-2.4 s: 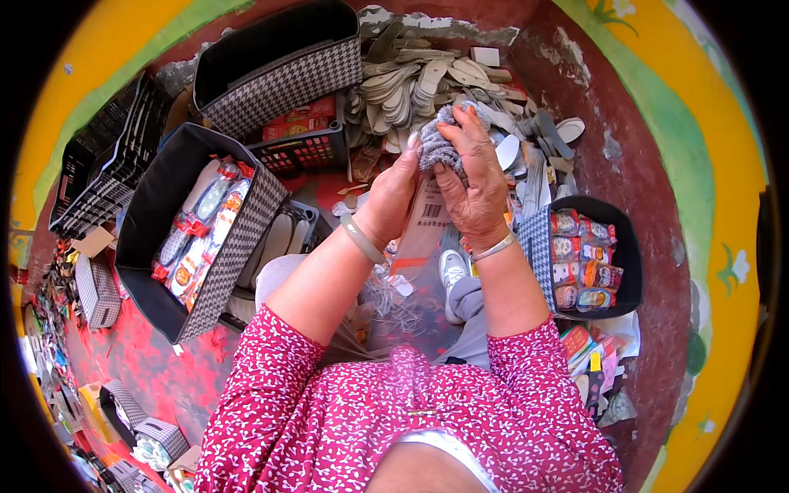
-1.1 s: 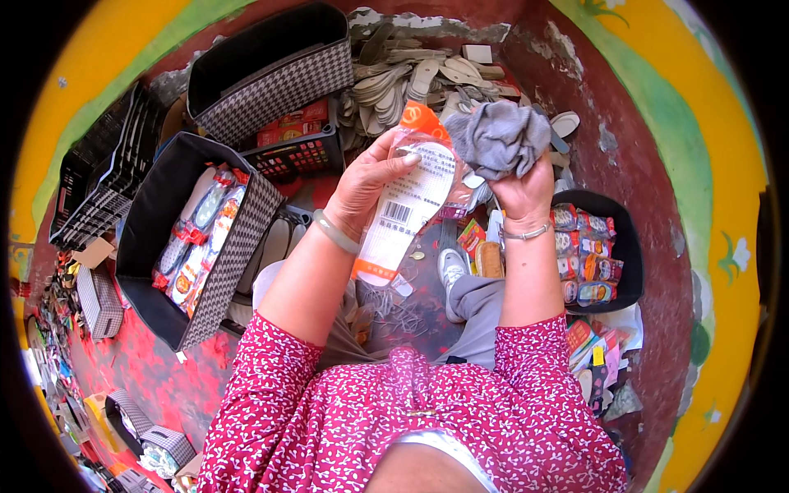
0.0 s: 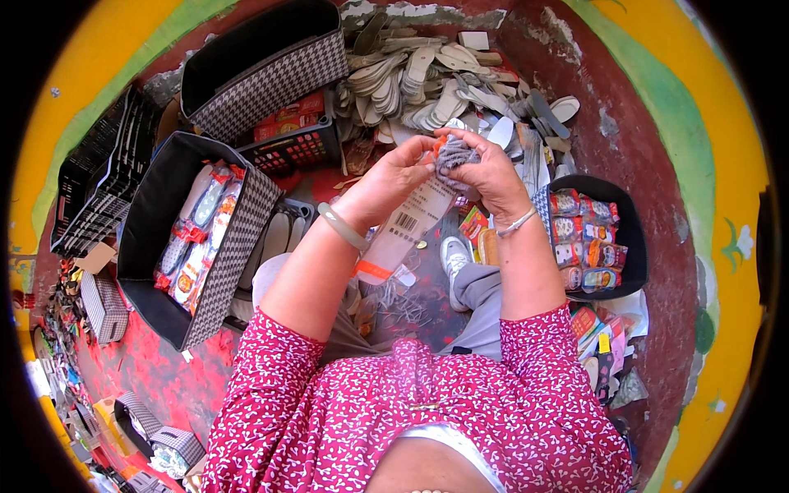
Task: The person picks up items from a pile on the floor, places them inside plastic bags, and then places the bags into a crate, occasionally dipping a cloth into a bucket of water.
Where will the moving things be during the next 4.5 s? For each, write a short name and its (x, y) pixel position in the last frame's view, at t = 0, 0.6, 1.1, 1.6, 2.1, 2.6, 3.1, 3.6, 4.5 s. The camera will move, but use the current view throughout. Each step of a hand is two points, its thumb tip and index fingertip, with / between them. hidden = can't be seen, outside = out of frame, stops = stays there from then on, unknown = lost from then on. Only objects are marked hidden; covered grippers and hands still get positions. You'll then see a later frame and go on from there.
grey cloth: (456, 158) (476, 138) (498, 137) (520, 106) (382, 184) (430, 150) (460, 161) (475, 132) (444, 134)
orange packet of white insoles: (411, 216) (424, 195) (425, 199) (418, 172) (365, 136) (345, 129) (416, 86) (335, 106) (428, 141)
left hand: (444, 168)/(446, 151) (444, 177)/(447, 175) (442, 179)/(448, 178) (417, 141)/(430, 134) (334, 111)/(369, 100) (305, 124)/(321, 108) (353, 105)/(371, 115) (340, 100)/(363, 85) (412, 126)/(451, 118)
right hand: (447, 169)/(440, 132) (464, 147)/(464, 121) (480, 141)/(485, 115) (512, 110)/(539, 80) (391, 214)/(363, 178) (443, 174)/(433, 114) (471, 132)/(469, 121) (481, 128)/(495, 105) (432, 144)/(450, 103)

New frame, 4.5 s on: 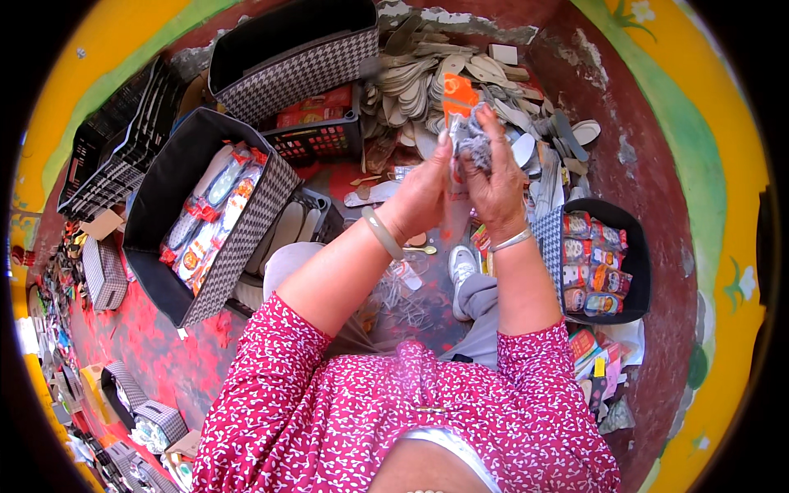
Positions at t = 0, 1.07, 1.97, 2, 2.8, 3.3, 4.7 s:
grey cloth: (473, 143) (482, 178) (464, 194) (465, 193) (431, 156) (465, 139) (483, 156)
orange packet of white insoles: (457, 148) (394, 141) (409, 110) (409, 108) (419, 120) (462, 163) (442, 138)
left hand: (444, 131)/(481, 129) (364, 104)/(402, 93) (416, 132)/(417, 94) (421, 136)/(418, 95) (380, 106)/(428, 94) (435, 136)/(481, 136) (424, 128)/(443, 115)
right hand: (461, 151)/(483, 113) (477, 173)/(470, 158) (468, 156)/(457, 155) (470, 155)/(459, 153) (418, 190)/(423, 141) (458, 145)/(469, 111) (501, 132)/(492, 124)

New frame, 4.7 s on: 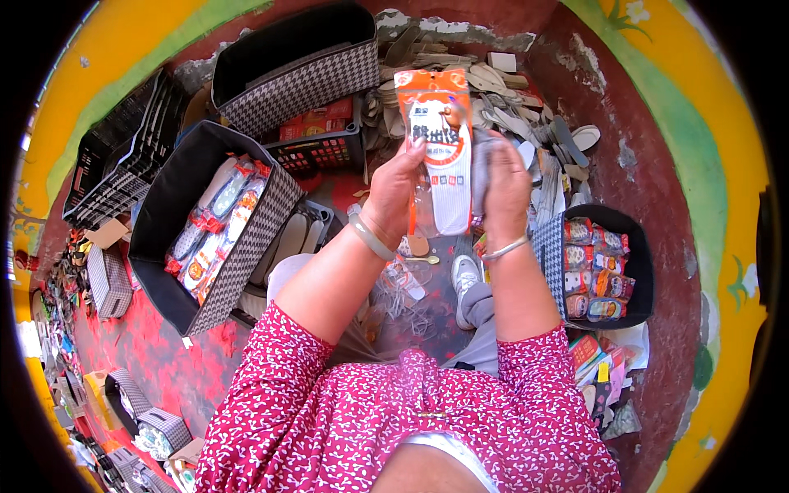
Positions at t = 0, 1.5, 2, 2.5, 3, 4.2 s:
grey cloth: (481, 166) (412, 176) (410, 199) (397, 200) (414, 200) (449, 229)
orange packet of white insoles: (440, 150) (390, 114) (188, 174) (219, 190) hidden hidden
left hand: (422, 141)/(440, 128) (385, 113)/(394, 100) (177, 182)/(178, 172) (210, 192)/(215, 187) (242, 151)/(251, 149) (372, 133)/(380, 126)
right hand: (497, 142)/(489, 134) (407, 214)/(393, 184) (414, 192)/(412, 171) (401, 196)/(399, 176) (417, 203)/(415, 181) (451, 204)/(455, 210)

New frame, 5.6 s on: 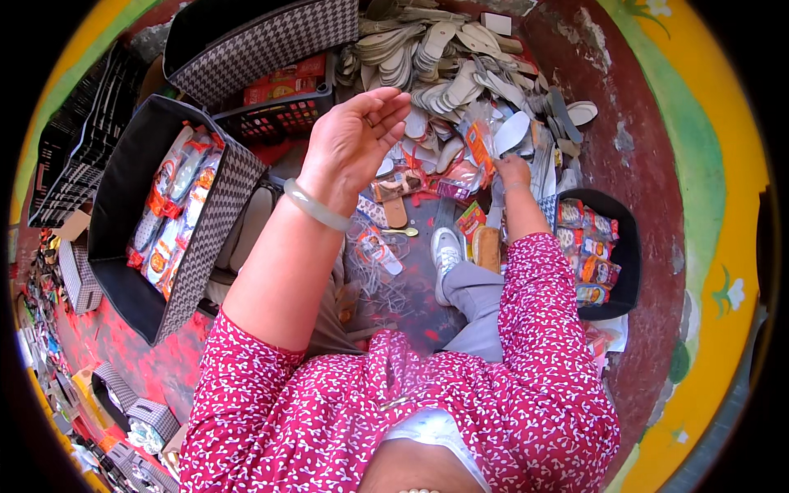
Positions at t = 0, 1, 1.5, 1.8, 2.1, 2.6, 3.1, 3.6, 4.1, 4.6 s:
grey cloth: hidden (547, 158) (541, 192) hidden hidden hidden (541, 193) (524, 198) (435, 156) (455, 168)
yellow-orange packet of patterned insoles: hidden hidden hidden hidden hidden (497, 164) (521, 114) (401, 124) (443, 128) (448, 140)
yellow-orange packet of patterned insoles: hidden hidden hidden hidden hidden hidden (499, 126) (389, 137) hidden hidden
bunch of orange-labelled insole packets: (482, 145) (515, 143) (512, 185) (535, 206) stops
left hand: (377, 98)/(393, 91) (385, 100)/(400, 93) (390, 99)/(404, 91) (386, 102)/(401, 93) (389, 103)/(404, 95) (393, 106)/(408, 101) (413, 93)/(430, 98) (385, 87)/(431, 75) (417, 99)/(467, 109) (439, 114)/(477, 130)
right hand: (495, 160)/(503, 165) (553, 136)/(551, 136) (536, 161)/(530, 154) (452, 224)/(449, 202) (485, 175)/(507, 164) (514, 163)/(519, 167) (541, 141)/(524, 133) (557, 140)/(525, 140) (415, 201)/(424, 146) (451, 176)/(463, 137)

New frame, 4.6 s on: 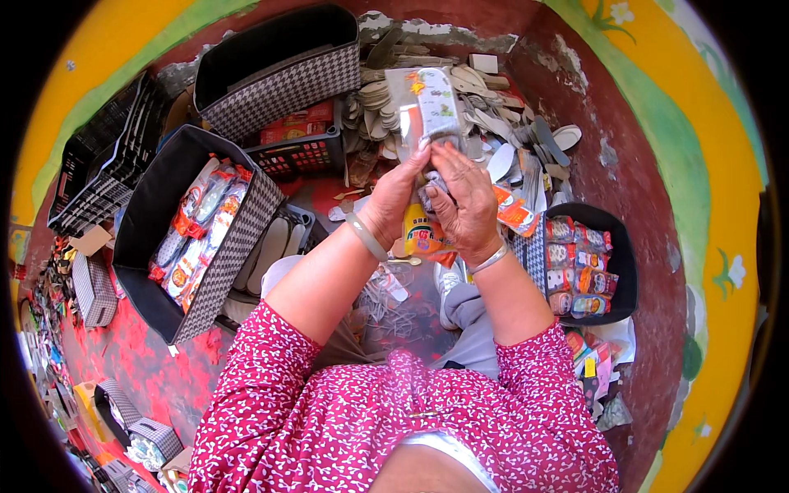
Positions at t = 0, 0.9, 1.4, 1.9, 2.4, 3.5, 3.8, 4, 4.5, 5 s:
grey cloth: (434, 179) (447, 176) (424, 166) (423, 189) (399, 183) (433, 228) (455, 212) (479, 193) (458, 174) (433, 152)
yellow-orange packet of patterned insoles: (429, 160) (442, 218) (409, 172) (422, 177) (401, 147) (375, 121) (397, 111) (436, 109) (400, 152) (421, 158)
yellow-orange packet of patterned insoles: hidden (410, 248) (388, 184) hidden hidden (350, 126) (380, 149) (390, 156) (379, 166) (403, 160)
left hand: (420, 140)/(452, 151) (448, 243)/(473, 231) (401, 172)/(430, 144) (412, 142)/(442, 144) (379, 124)/(406, 123) (349, 105)/(369, 89) (374, 107)/(374, 87) (366, 107)/(398, 107) (389, 121)/(413, 125) (407, 125)/(430, 118)
right hand: (431, 185)/(438, 155) (452, 171)/(449, 146) (425, 197)/(415, 170) (431, 185)/(426, 156) (403, 213)/(390, 187) (430, 183)/(420, 187) (458, 173)/(453, 179) (497, 157)/(495, 146) (426, 220)/(417, 207) (414, 164)/(421, 128)

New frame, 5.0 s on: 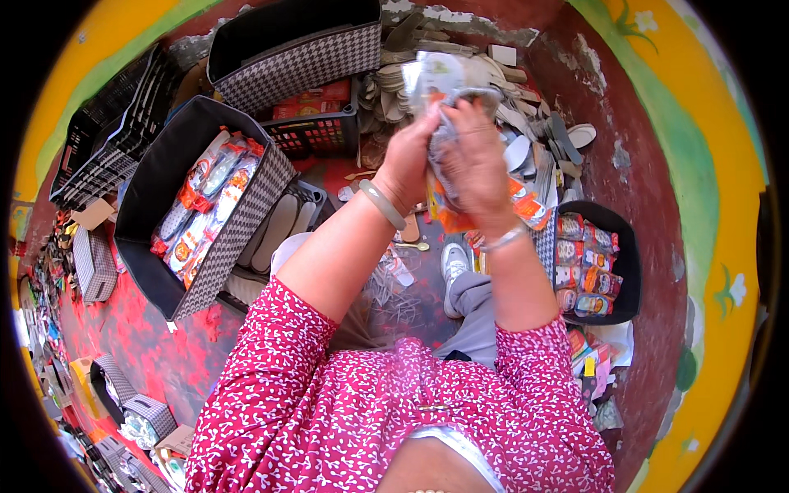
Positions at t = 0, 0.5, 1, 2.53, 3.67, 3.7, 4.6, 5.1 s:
grey cloth: (459, 136) (412, 158) (461, 168) (477, 164) (506, 147) (521, 148) (505, 166) (502, 187)
yellow-orange packet of patterned insoles: (444, 142) (406, 125) (362, 102) (461, 162) (475, 183) (478, 184) (461, 194) (464, 209)
yellow-orange packet of patterned insoles: (425, 142) (384, 125) (343, 111) (441, 193) (448, 221) (450, 221) (432, 219) (426, 232)
left hand: (432, 107)/(455, 102) (376, 104)/(414, 100) (310, 84)/(342, 62) (456, 154)/(475, 154) (474, 207)/(491, 191) (476, 209)/(493, 192) (472, 193)/(481, 177) (487, 191)/(492, 176)
right hand: (439, 146)/(449, 111) (409, 197)/(395, 169) (499, 151)/(481, 140) (490, 163)/(484, 133) (518, 146)/(517, 124) (531, 142)/(529, 123) (500, 167)/(518, 141) (496, 173)/(495, 158)

